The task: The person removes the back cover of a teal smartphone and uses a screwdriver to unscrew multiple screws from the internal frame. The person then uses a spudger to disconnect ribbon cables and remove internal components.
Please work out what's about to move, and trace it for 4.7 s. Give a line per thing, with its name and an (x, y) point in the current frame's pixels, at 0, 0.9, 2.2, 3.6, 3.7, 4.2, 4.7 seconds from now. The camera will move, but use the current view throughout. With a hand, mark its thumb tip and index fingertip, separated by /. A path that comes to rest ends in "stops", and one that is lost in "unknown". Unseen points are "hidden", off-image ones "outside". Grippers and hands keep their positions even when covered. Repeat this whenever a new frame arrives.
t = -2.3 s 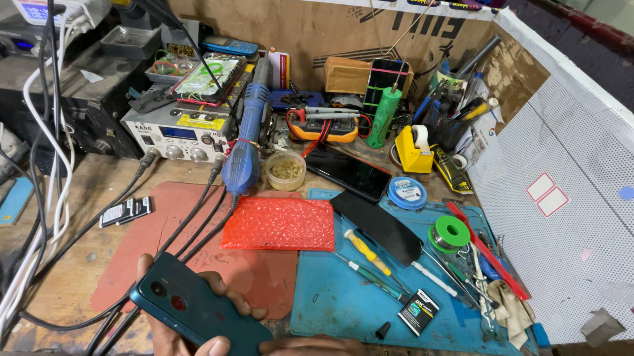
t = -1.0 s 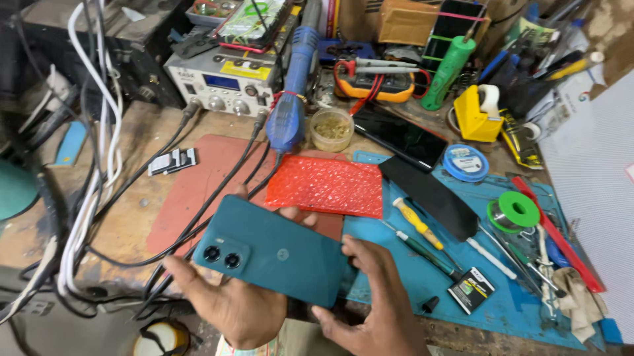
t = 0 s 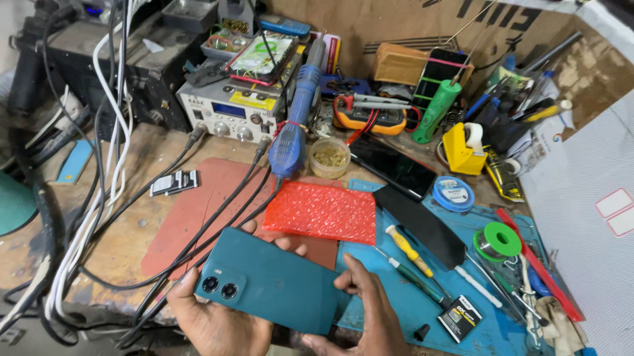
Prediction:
teal smartphone body: (266, 283) (268, 282) (270, 286) (255, 297) (255, 295) (261, 296) (264, 288)
teal phone back cover: (266, 281) (268, 280) (270, 284) (255, 294) (255, 293) (261, 294) (323, 226)
left hand: (187, 265)/(252, 221) (185, 264)/(249, 224) (177, 263)/(255, 224) (146, 305)/(239, 234) (146, 303)/(240, 233) (150, 301)/(245, 229) (160, 293)/(228, 231)
right hand: (309, 335)/(348, 254) (322, 322)/(352, 269) (302, 353)/(336, 281) outside/(336, 271) outside/(335, 267) outside/(328, 268) (329, 293)/(367, 236)

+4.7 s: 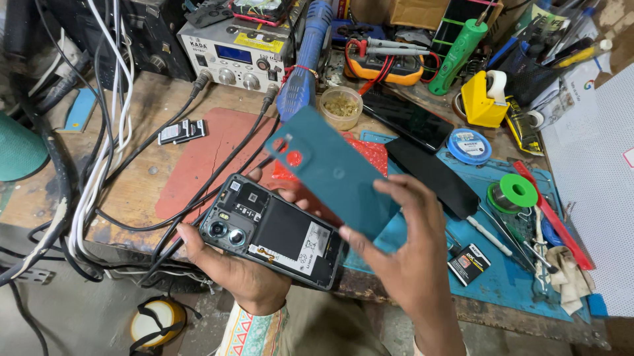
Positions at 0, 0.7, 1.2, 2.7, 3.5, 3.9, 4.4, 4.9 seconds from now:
teal smartphone body: (274, 232) (320, 233) (339, 238) stops
teal phone back cover: (333, 172) (351, 166) stops
yellow screwdriver: (419, 202) (419, 202) (422, 194) (436, 202) (427, 203) (462, 208) (453, 209) (453, 209)
green precision screwdriver: (422, 228) (422, 228) (422, 228) (422, 228) (422, 228) (422, 228) (430, 237) (481, 223)
left hand: (174, 232)/(236, 176) (259, 214)/(241, 175) (357, 277)/(301, 191) (409, 304)/(389, 248) (407, 305)/(388, 250) (405, 306)/(385, 253) stops
right hand: (339, 236)/(379, 180) (347, 282)/(371, 215) (431, 221)/(438, 199) (430, 220)/(475, 194) (444, 223)/(488, 203) (467, 220)/(498, 216) (443, 252)/(453, 240) (477, 232)/(531, 204)

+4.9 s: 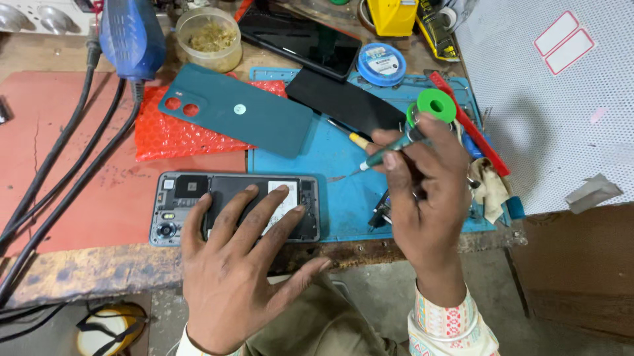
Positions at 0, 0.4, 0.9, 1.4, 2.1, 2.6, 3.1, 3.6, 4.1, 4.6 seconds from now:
green precision screwdriver: (393, 148) (367, 143) (346, 142) (329, 141) (328, 144) (322, 144) (319, 142) (324, 152) (350, 143) (375, 137)
left hand: (323, 260)/(294, 208) (323, 256)/(296, 204) (320, 254)/(295, 204) (320, 255)/(294, 205) (320, 257)/(293, 205) (321, 255)/(294, 205) (319, 242)/(293, 196) (319, 178)/(319, 171) (321, 178)/(315, 167) (325, 179)/(315, 170)
right hand: (391, 159)/(447, 113) (354, 165)/(423, 110) (333, 164)/(387, 109) (325, 156)/(369, 99) (333, 153)/(368, 103) (329, 156)/(368, 102) (337, 152)/(376, 103) (320, 171)/(377, 116) (329, 167)/(383, 112) (360, 153)/(434, 103)

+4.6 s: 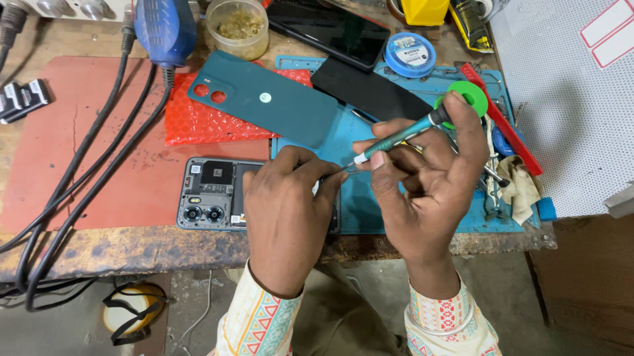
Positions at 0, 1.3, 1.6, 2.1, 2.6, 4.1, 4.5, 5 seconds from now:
green precision screwdriver: (399, 137) (382, 133) (377, 142) (348, 160) (349, 153) (371, 145) (379, 153) (391, 142)
left hand: (343, 179)/(334, 170) (76, 103)/(68, 103) (79, 103)/(73, 108) (226, 160)/(209, 143) (334, 180)/(319, 173) (327, 198)/(314, 168) (317, 186)/(312, 178) (64, 98)/(57, 100)
right hand: (379, 153)/(458, 104) (362, 156)/(428, 110) (356, 165)/(414, 118) (345, 171)/(379, 126) (319, 194)/(379, 129) (356, 168)/(413, 120) (365, 169)/(434, 123) (371, 159)/(444, 118)

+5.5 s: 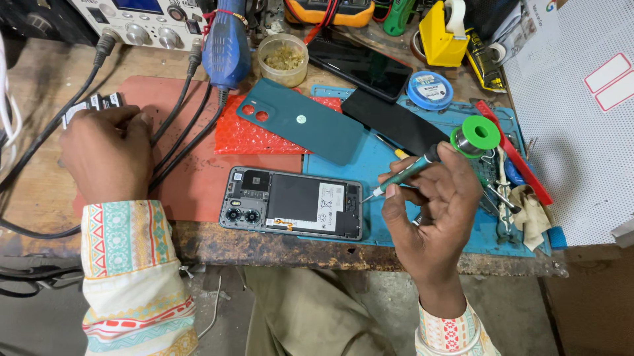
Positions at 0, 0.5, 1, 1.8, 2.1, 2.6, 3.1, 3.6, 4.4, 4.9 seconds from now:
green precision screwdriver: (406, 173) (394, 180) (393, 182) (395, 181) (401, 177) (417, 179) (420, 172) (394, 173) (386, 180) (378, 190)
left hand: (141, 121)/(134, 113) (242, 149)/(234, 134) (365, 209)/(361, 200) (368, 211)/(352, 198) (365, 232)/(348, 189) (360, 212)/(352, 204) (148, 126)/(140, 118) (156, 125)/(148, 114) (249, 163)/(235, 151) (354, 219)/(354, 207)
right hand: (389, 191)/(442, 153) (386, 194)/(426, 159) (362, 212)/(424, 162) (379, 205)/(429, 166) (381, 199)/(436, 159) (396, 191)/(463, 160) (401, 184)/(468, 154) (375, 192)/(427, 153) (365, 196)/(405, 159) (373, 214)/(406, 160)

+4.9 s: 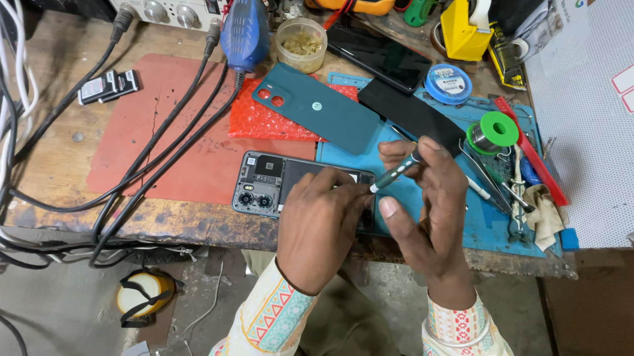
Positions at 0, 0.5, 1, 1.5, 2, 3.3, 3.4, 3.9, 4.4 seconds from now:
green precision screwdriver: (395, 172) (389, 171) (395, 170) (414, 167) (419, 166) (461, 166) (463, 164) (464, 165) (434, 162)
left hand: (365, 202)/(366, 190) (370, 197)/(359, 186) (370, 200)/(351, 183) (374, 211)/(353, 177) (367, 213)/(358, 182) (365, 198)/(364, 197) (370, 188)/(370, 186) (362, 197)/(364, 180) (363, 195)/(354, 176)
right hand: (388, 196)/(427, 142) (385, 194)/(425, 141) (379, 190)/(431, 138) (391, 184)/(454, 141) (394, 183)/(458, 142) (429, 174)/(522, 148) (432, 176)/(526, 151) (433, 174)/(528, 154) (404, 179)/(477, 141)

